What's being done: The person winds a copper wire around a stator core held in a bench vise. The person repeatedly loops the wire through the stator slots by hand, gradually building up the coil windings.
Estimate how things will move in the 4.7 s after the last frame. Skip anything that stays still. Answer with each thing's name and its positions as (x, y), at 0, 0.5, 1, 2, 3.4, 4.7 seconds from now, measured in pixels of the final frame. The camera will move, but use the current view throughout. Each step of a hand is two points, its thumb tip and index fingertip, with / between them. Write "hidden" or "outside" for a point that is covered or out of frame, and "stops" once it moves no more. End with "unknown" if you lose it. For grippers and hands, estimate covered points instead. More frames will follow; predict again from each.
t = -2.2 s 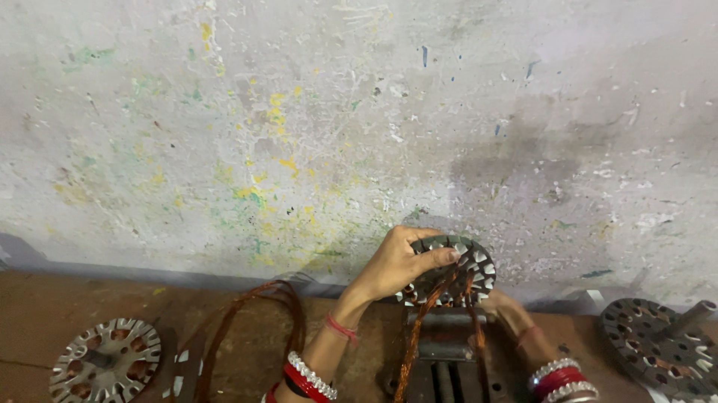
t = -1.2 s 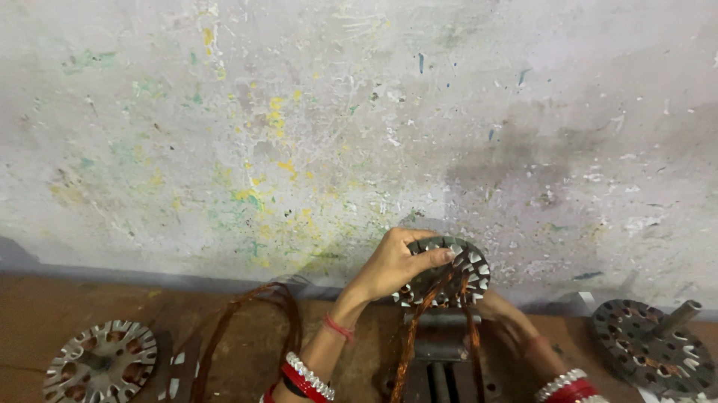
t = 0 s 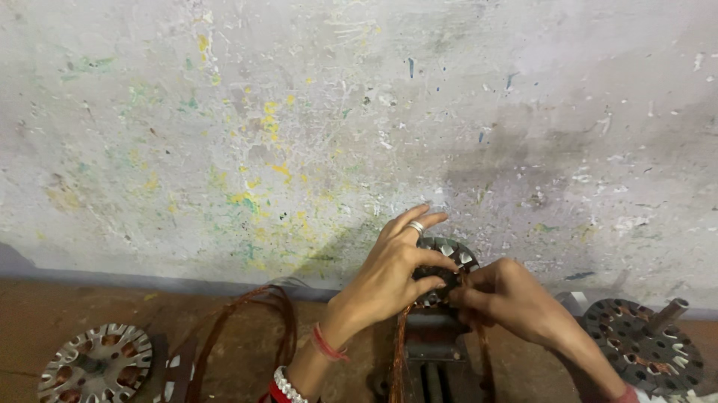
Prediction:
copper wire bundle: (402, 327) (403, 340) (396, 348) (424, 350) (425, 357) (452, 343)
left hand: (443, 291)/(454, 273) (438, 288)/(463, 278) (453, 290)/(461, 281) (457, 290)/(458, 282) (439, 312)/(434, 278) (454, 266)/(449, 201)
right hand: (452, 295)/(462, 312) (454, 303)/(459, 324) (455, 320)/(462, 337) (461, 318)/(468, 329) (464, 299)/(467, 275) (451, 294)/(453, 279)

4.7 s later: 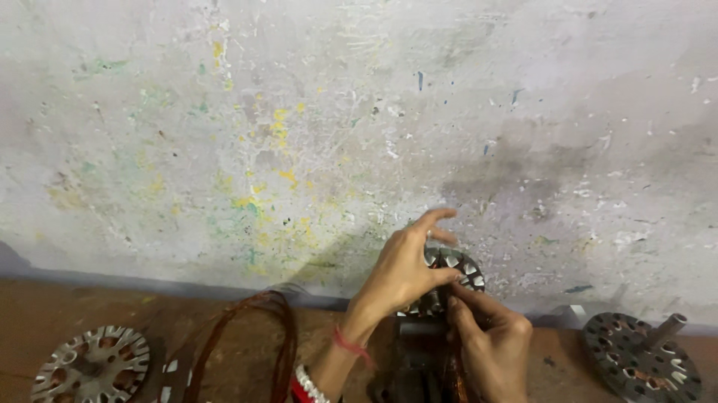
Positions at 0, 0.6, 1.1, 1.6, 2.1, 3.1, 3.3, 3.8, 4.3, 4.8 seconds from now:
left hand: (460, 276)/(456, 210) (457, 284)/(461, 243) (459, 284)/(471, 216) (452, 284)/(464, 229) (450, 281)/(457, 241) (440, 263)/(452, 258) (435, 250)/(441, 250) (417, 227)/(425, 217) (444, 262)/(460, 251) (426, 246)/(440, 234)
right hand: (455, 303)/(456, 289) (455, 306)/(469, 285) (455, 304)/(466, 299) (453, 304)/(463, 301) (452, 305)/(458, 300) (450, 305)/(458, 299) (451, 305)/(458, 298) (452, 306)/(459, 299) (452, 306)/(460, 297) (449, 309)/(461, 286)

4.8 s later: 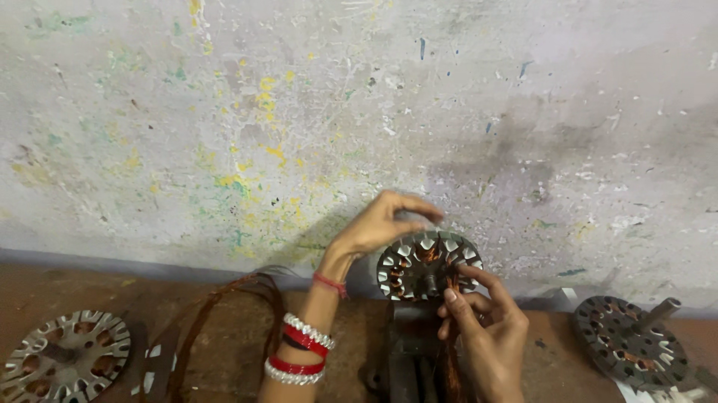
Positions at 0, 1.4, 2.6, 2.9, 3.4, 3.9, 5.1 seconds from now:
copper wire bundle: (451, 347) (441, 341) (443, 342) (445, 340) (448, 336) stops
left hand: (425, 229)/(439, 216) (449, 280)/(467, 274) (458, 280)/(463, 276) (460, 279)/(462, 278) (463, 277)/(467, 273) stops
right hand: (448, 295)/(460, 271) (465, 293)/(454, 298) (461, 296)/(448, 308) (494, 284)/(491, 277) (475, 233)/(461, 242) (476, 231)/(462, 243) (477, 278)/(459, 253)

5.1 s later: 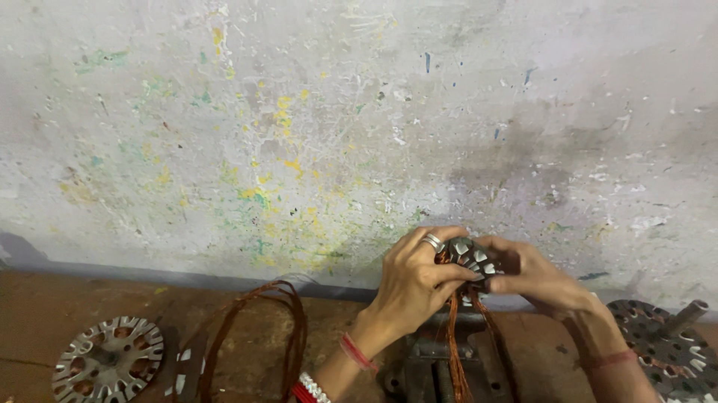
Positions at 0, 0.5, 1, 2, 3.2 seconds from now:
left hand: (467, 282)/(473, 275) (451, 253)/(439, 219) (447, 254)/(445, 248) (441, 258)/(428, 221) (468, 296)/(467, 284)
right hand: (484, 283)/(467, 258) (482, 293)/(473, 281) (482, 290)/(471, 279) (508, 264)/(515, 273) (470, 312)/(477, 319)

